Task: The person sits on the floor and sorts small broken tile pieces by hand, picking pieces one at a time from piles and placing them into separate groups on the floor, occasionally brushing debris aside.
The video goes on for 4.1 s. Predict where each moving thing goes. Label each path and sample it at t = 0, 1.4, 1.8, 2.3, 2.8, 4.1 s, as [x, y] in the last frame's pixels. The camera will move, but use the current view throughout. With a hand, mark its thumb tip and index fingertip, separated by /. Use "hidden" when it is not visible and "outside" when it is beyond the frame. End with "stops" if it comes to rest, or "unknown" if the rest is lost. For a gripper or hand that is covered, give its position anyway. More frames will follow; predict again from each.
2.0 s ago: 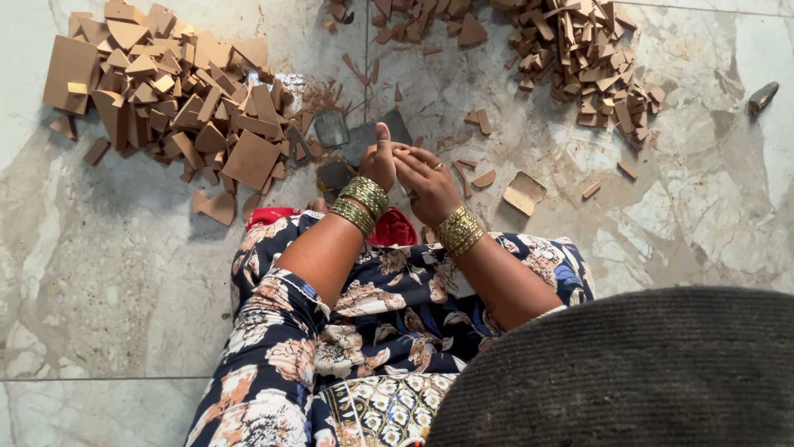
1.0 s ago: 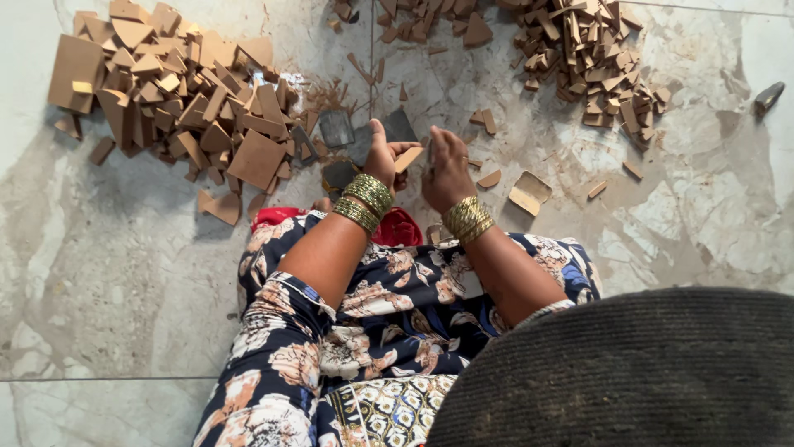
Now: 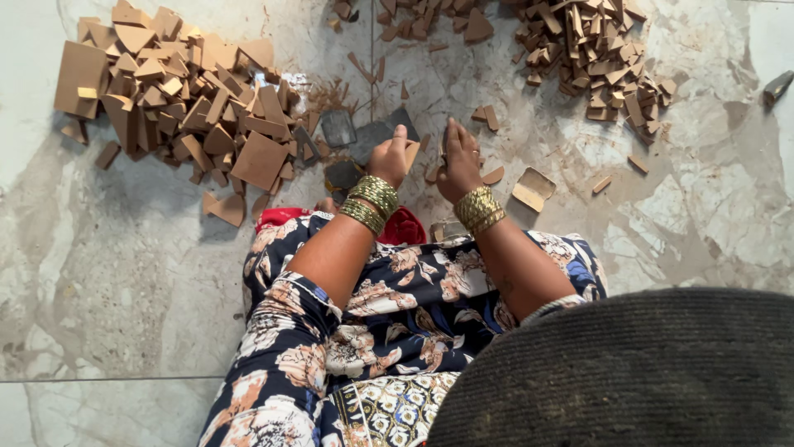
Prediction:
small dark grey sandpaper piece: [443, 159] hidden [421, 167] hidden hidden hidden
tan wedge-shaped tile piece: [411, 154] [399, 145] [403, 162] [384, 144] hidden hidden
left hand: [402, 127]/[413, 147] [369, 125]/[407, 138] [372, 121]/[391, 132] [339, 106]/[375, 110] [281, 94]/[296, 86] [368, 115]/[407, 146]
right hand: [446, 165]/[453, 117] [411, 193]/[395, 156] [424, 173]/[410, 151] [463, 168]/[450, 128] [494, 167]/[495, 160] [405, 171]/[401, 132]

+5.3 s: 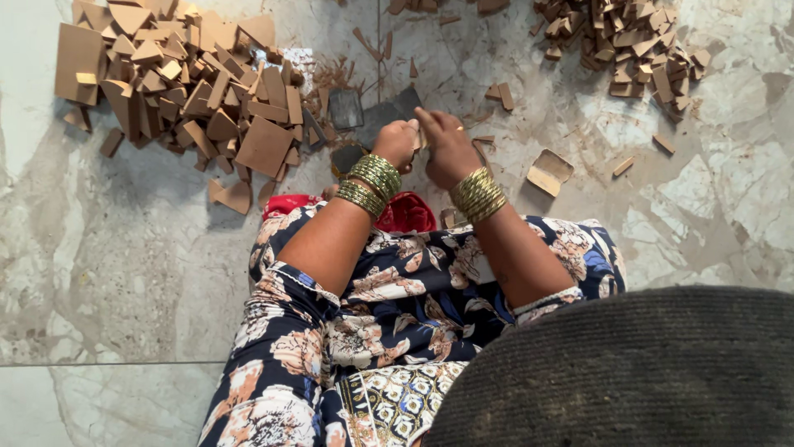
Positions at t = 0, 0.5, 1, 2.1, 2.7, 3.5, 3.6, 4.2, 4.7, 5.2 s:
small dark grey sandpaper piece: hidden hidden hidden hidden hidden [427, 132] [425, 133] [431, 118] [435, 107] hidden
tan half-round tile piece: [416, 137] [407, 129] hidden hidden hidden [412, 124] [411, 120] hidden hidden hidden
left hand: [414, 118]/[421, 133] [400, 107]/[409, 104] [403, 106]/[431, 115] [388, 98]/[428, 111] [385, 97]/[409, 99] [401, 104]/[422, 114] [400, 104]/[420, 112] [394, 101]/[426, 113] [403, 74]/[402, 77] [375, 72]/[334, 72]
right hand: [436, 154]/[422, 110] [426, 156]/[420, 106] [421, 151]/[422, 104] [406, 158]/[402, 120] [407, 167]/[391, 136] [432, 140]/[422, 107] [425, 150]/[411, 121] [412, 154]/[405, 117] [429, 128]/[438, 79] [503, 143]/[492, 106]

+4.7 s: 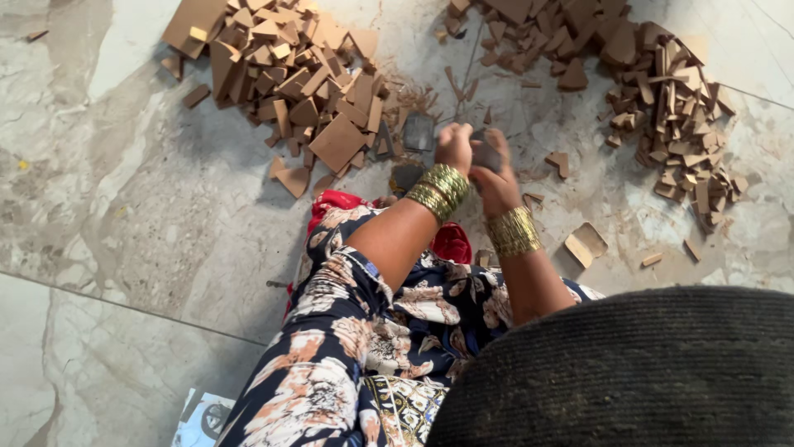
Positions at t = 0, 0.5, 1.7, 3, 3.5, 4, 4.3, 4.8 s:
small dark grey sandpaper piece: [485, 154] hidden hidden hidden [522, 178] [517, 207] [505, 196] [519, 189]
tan rectangular tile piece: [563, 165] [563, 165] hidden hidden hidden [510, 182] [489, 178] [486, 184]
left hand: [465, 116]/[462, 118] [445, 107]/[405, 95] [489, 161]/[488, 152] [489, 170]/[487, 161] [495, 173]/[495, 160] [499, 183]/[503, 182] [482, 166]/[491, 166] [475, 162]/[489, 181]
right hand: [474, 171]/[494, 130] [533, 205]/[532, 169] [510, 198]/[528, 174] [511, 178]/[507, 176] [511, 176]/[516, 171] [512, 198]/[522, 170] [495, 188]/[522, 158] [515, 176]/[522, 154]

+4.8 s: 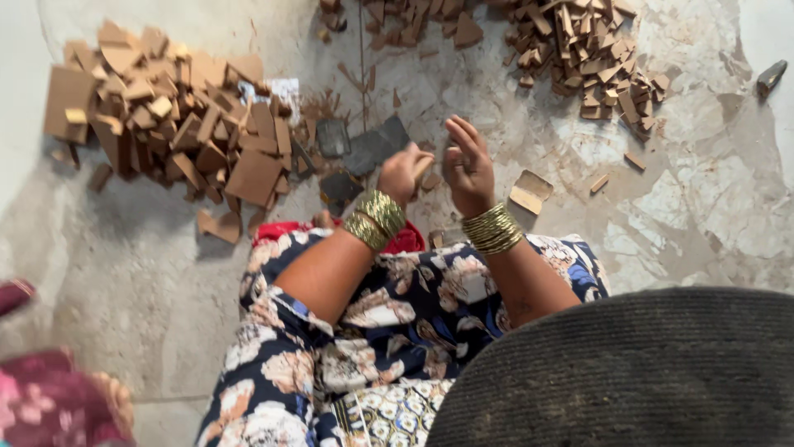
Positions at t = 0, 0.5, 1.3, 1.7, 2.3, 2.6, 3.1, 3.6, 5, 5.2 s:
tan rectangular tile piece: [422, 165] [420, 168] [417, 166] [416, 165] [413, 163] hidden hidden hidden [430, 162] [440, 158]
left hand: [411, 145]/[432, 158] [389, 136]/[432, 165] [387, 133]/[427, 149] [396, 127]/[421, 160] [417, 144]/[397, 105] [398, 108]/[426, 150] [397, 125]/[431, 156] [445, 155]/[424, 154] [435, 150]/[436, 172] [438, 150]/[434, 176]
right hand: [448, 148]/[448, 123] [450, 143]/[447, 117] [412, 178]/[411, 147] [434, 149]/[429, 132] [408, 171]/[413, 139] [409, 173]/[406, 151] [417, 166]/[413, 149] [437, 158]/[433, 148] [438, 148]/[434, 149] [452, 137]/[449, 148]

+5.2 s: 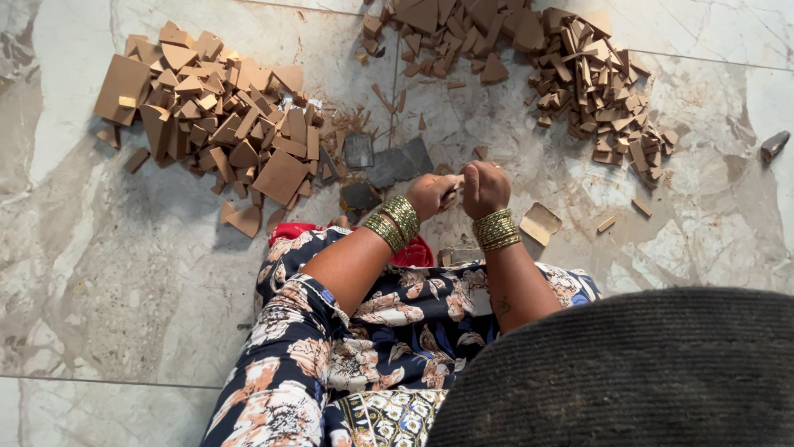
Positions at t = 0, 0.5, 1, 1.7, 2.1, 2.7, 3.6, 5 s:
tan rectangular tile piece: [454, 183] [295, 125] [280, 152] stops
narrow tan tile strip: [481, 216] [481, 216] hidden hidden [427, 160] [446, 181] [451, 173] [432, 180]
left hand: [453, 176]/[447, 200] [304, 118]/[330, 115] [403, 126]/[409, 131] [440, 168]/[442, 178] [417, 151]/[421, 156] [443, 174]/[440, 178] [441, 172]/[442, 174] [437, 177]/[441, 183]
right hand: [468, 164]/[464, 175] [480, 170]/[489, 183] [447, 202]/[448, 194] [444, 165]/[439, 158] [444, 167]/[443, 160] [470, 154]/[467, 171] [500, 145]/[486, 155] [443, 162]/[441, 161]

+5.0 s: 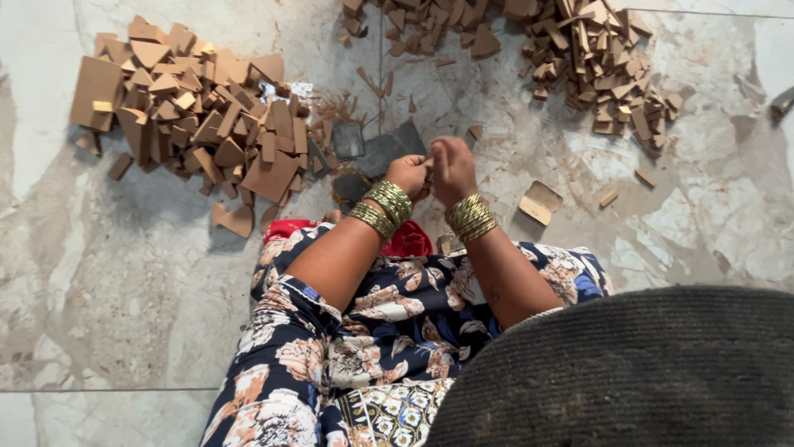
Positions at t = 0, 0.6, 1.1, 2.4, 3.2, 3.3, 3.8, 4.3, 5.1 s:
small dark grey sandpaper piece: hidden hidden hidden hidden hidden hidden [460, 198] [457, 183] [448, 177]
narrow tan tile strip: [428, 163] [439, 168] [441, 172] hidden hidden hidden hidden hidden hidden
short tan tile sliver: hidden hidden hidden hidden hidden hidden hidden [440, 179] [434, 155]
left hand: [433, 159]/[437, 165] [433, 162]/[441, 159] [447, 168]/[446, 180] [422, 148]/[435, 156] [363, 104]/[369, 105] [388, 117]/[393, 114] [455, 162]/[458, 185] [438, 164]/[445, 170] [430, 153]/[436, 148]
right hand: [437, 145]/[435, 143] [459, 130]/[459, 133] [450, 135]/[448, 136] [429, 151]/[426, 148] [457, 157]/[453, 155] [456, 162]/[449, 159] [447, 205]/[446, 189] [451, 184]/[450, 171] [432, 184]/[440, 160]

